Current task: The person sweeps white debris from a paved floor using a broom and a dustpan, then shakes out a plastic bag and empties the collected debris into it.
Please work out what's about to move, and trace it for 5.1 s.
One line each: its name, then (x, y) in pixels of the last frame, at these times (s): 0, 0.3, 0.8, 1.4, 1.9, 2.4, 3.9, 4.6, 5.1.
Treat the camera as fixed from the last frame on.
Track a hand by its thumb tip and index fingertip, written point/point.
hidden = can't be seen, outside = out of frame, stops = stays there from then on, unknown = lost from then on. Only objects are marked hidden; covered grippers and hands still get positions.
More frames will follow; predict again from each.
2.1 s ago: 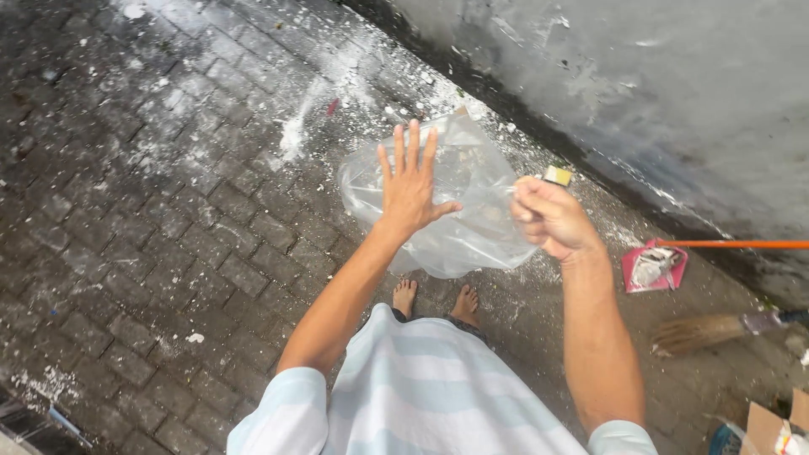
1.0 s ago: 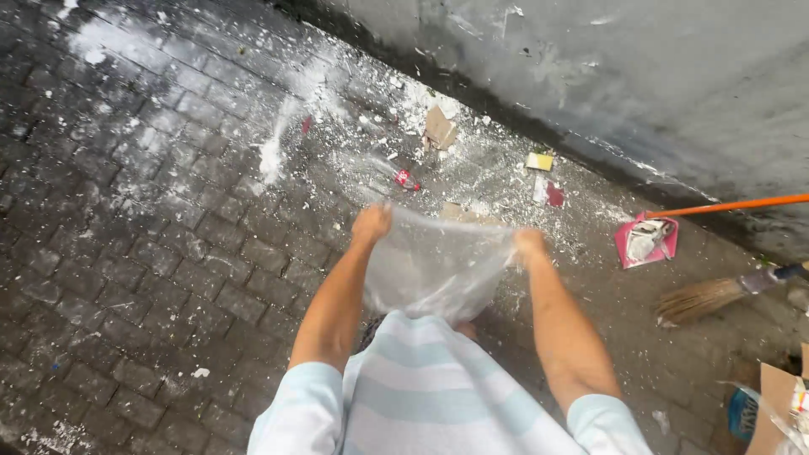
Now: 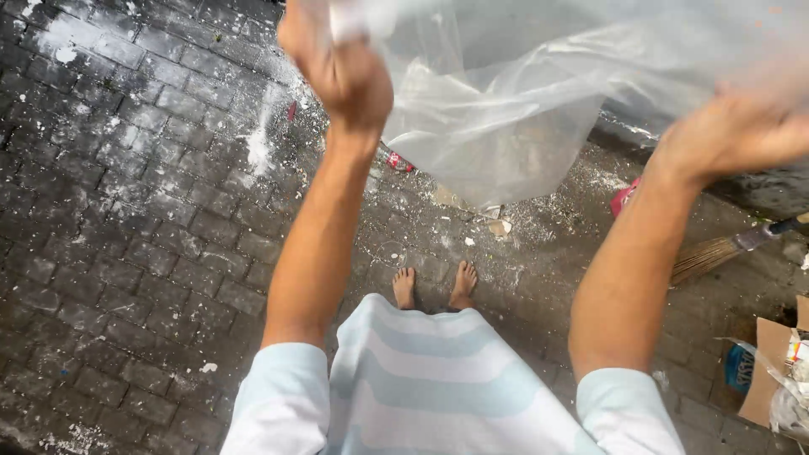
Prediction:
clear plastic bag: (506, 95) (447, 118) (448, 183) (446, 191) (442, 229) (461, 227) (450, 239) (453, 238) (441, 243)
right hand: (673, 66)/(708, 32) (478, 231)/(487, 212) (532, 169)/(508, 167) (523, 176)/(513, 170) (559, 184)/(557, 198) (528, 221)/(528, 215) (542, 227)/(536, 223) (535, 198)/(575, 185) (559, 228)/(551, 212)

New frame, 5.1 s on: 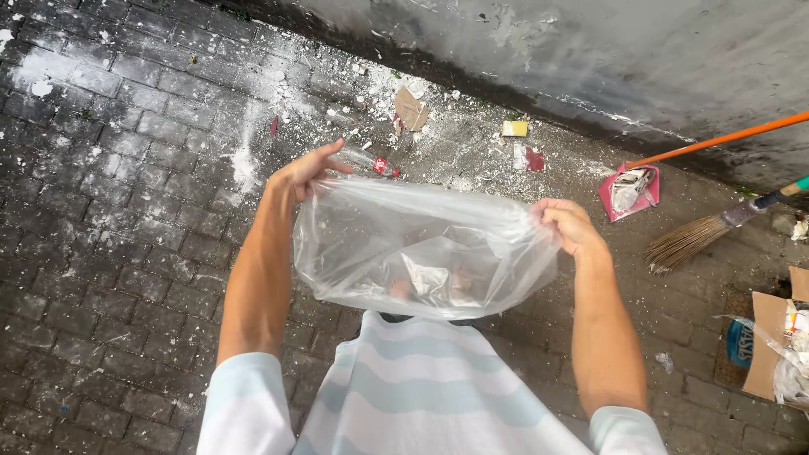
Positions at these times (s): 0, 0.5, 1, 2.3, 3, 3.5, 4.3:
clear plastic bag: (426, 246) (440, 237) (438, 230) (568, 230) (604, 250) (627, 274) (725, 244)
left hand: (350, 140)/(353, 161) (443, 163)/(432, 173) (370, 151)/(359, 135) (575, 203)/(579, 183) (624, 235)/(646, 154) (639, 196)/(624, 203) (707, 185)/(703, 183)
right hand: (541, 219)/(533, 204) (491, 198)/(533, 173) (557, 218)/(537, 210) (656, 199)/(656, 187) (712, 252)/(701, 236) (698, 283)/(740, 274) (660, 257)/(672, 247)

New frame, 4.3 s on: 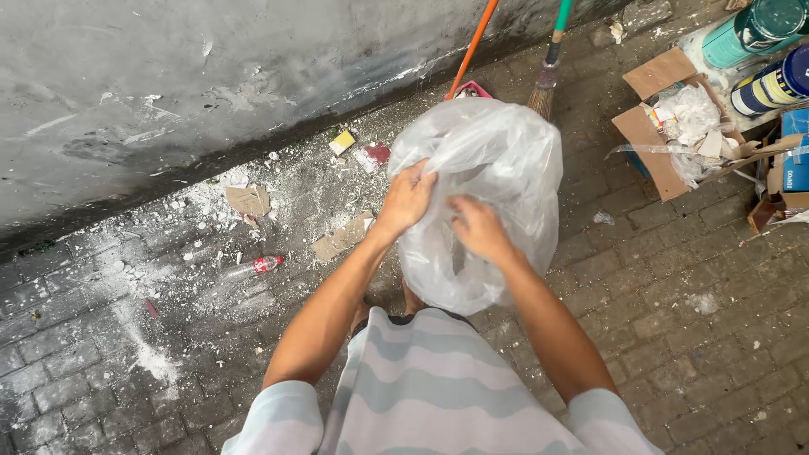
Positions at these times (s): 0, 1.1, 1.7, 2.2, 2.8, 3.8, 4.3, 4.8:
clear plastic bag: (480, 196) (439, 188) (395, 151) (388, 91) (406, 100) (390, 78) (443, 85) (422, 79)
left hand: (421, 172)/(425, 164) (371, 190)/(375, 190) (374, 128)/(370, 136) (421, 143)/(396, 141) (403, 109)/(406, 111) (334, 132)/(355, 154) (402, 105)/(383, 101) (390, 136)/(362, 126)
right hand: (454, 234)/(454, 222) (457, 209)/(470, 192) (452, 100)/(459, 92) (386, 28)/(378, 26) (421, 92)/(425, 104) (453, 58)/(445, 53) (481, 33)/(459, 37) (450, 31)/(431, 28)

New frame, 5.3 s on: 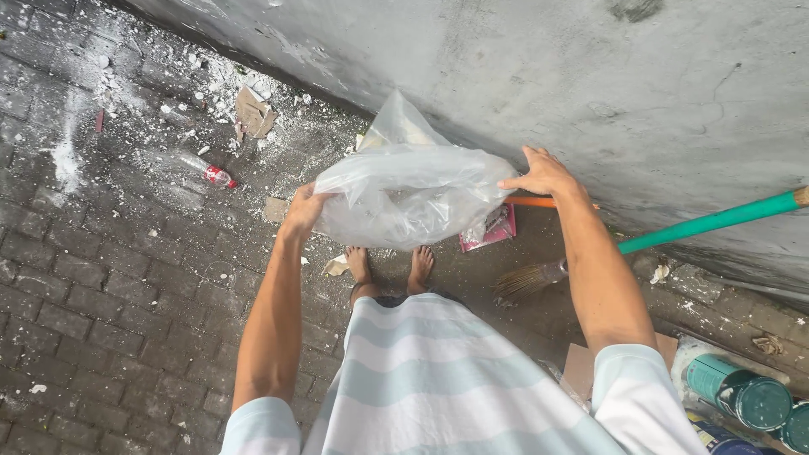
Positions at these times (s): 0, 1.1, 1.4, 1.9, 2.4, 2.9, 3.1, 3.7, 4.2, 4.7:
clear plastic bag: (411, 190) (302, 223) (270, 249) (244, 267) (233, 253) (225, 204) (223, 198) (222, 226) (245, 258) (257, 269)
pink dustpan with orange handle: (490, 225) (431, 213) (357, 168) (294, 217) (250, 244) (227, 202) (225, 185) (211, 190) (210, 222) (256, 232)
pile of white debris scraps: (484, 226) (432, 208) (360, 165) (292, 214) (272, 235) (224, 207) (235, 207) (257, 215) (253, 242) hidden
left hand: (336, 191)/(340, 186) (288, 239)/(278, 233) (296, 240)/(289, 237) (222, 209)/(206, 207) (263, 207)/(252, 198) (300, 197)/(284, 192) (290, 193)/(291, 185) (192, 265)/(193, 261) (224, 286)/(235, 291) (238, 299)/(245, 296)
right hand: (502, 188)/(523, 152) (560, 199)/(567, 201) (545, 202)/(549, 199) (497, 267)/(502, 261) (438, 266)/(445, 255) (398, 258)/(408, 244) (385, 280)/(396, 274) (376, 297)/(385, 284) (404, 299)/(413, 286) (406, 282)/(418, 270)

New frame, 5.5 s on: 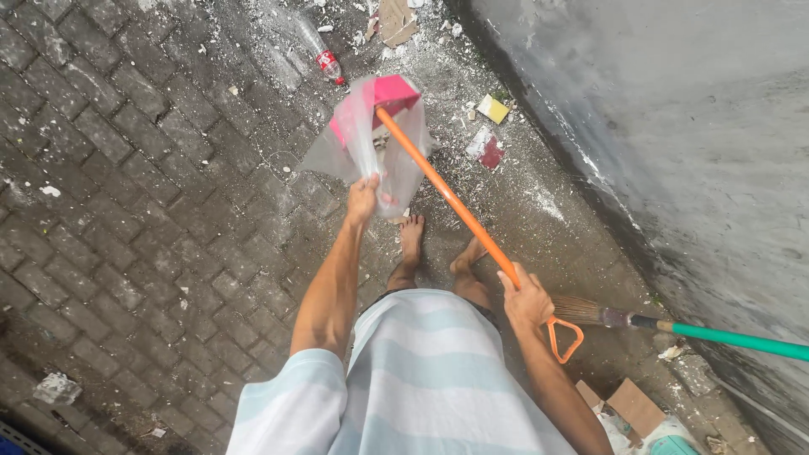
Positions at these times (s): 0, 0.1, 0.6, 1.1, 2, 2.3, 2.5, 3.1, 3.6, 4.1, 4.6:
clear plastic bag: (369, 149) (368, 134) (432, 122) (493, 196) (478, 394) (492, 374) (492, 348) (479, 326) (479, 335) stops
pink dustpan with orange handle: (377, 110) (381, 95) (520, 113) (579, 231) outside outside outside (525, 426) outside (516, 346) (426, 205)
pile of white debris scraps: hidden hidden hidden hidden hidden (490, 428) (480, 406) (473, 404) (467, 392) stops
left hand: (377, 174)/(385, 177) (379, 159)/(390, 160) (485, 201)/(489, 211) (542, 228)/(539, 237) outside (564, 443)/(574, 432) (553, 393)/(576, 386) (532, 363)/(548, 362) (479, 367)/(486, 359) (458, 429)/(475, 385) (364, 238)/(361, 226)
right hand: (504, 276)/(517, 266) (509, 278)/(523, 268) (541, 353)/(557, 352) outside outside outside outside outside outside (465, 335)/(447, 335) (626, 320)/(613, 313)

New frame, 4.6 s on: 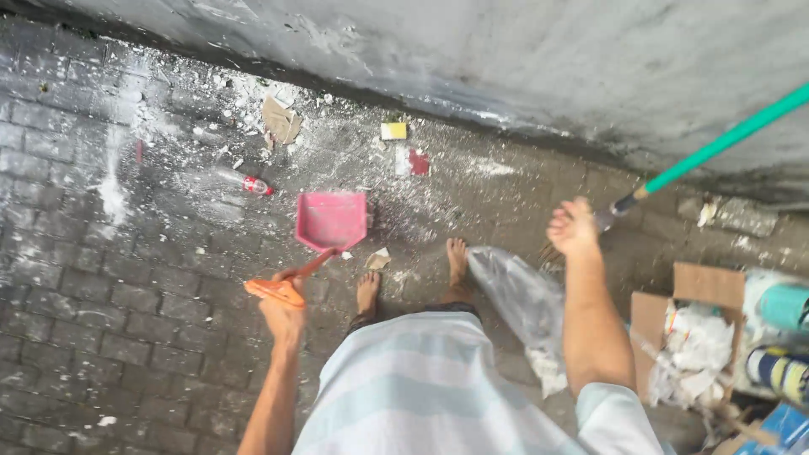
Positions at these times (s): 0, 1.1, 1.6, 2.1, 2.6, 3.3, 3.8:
pink dustpan with orange handle: (331, 221) (510, 134) (395, 148) (241, 169) (242, 136) (238, 94) (249, 83)
straw broom with green handle: (616, 210) (617, 202) (547, 206) (468, 216) (383, 210) (401, 178) (318, 209)
red and white wrapper: (412, 162) (412, 162) (412, 162) (412, 162) (352, 158) (308, 148) hidden
left hand: (298, 276)/(294, 269) (443, 191)/(443, 185) (350, 195)/(350, 188) (224, 177)/(221, 173) (221, 128)/(222, 133) (220, 87)/(220, 87) (251, 102)/(260, 91)
right hand: (568, 197)/(557, 199) (722, 135)/(656, 148) (549, 192)/(543, 202) (441, 249)/(449, 248) (365, 285)/(381, 254) (330, 227)/(358, 215) (211, 290)/(250, 279)

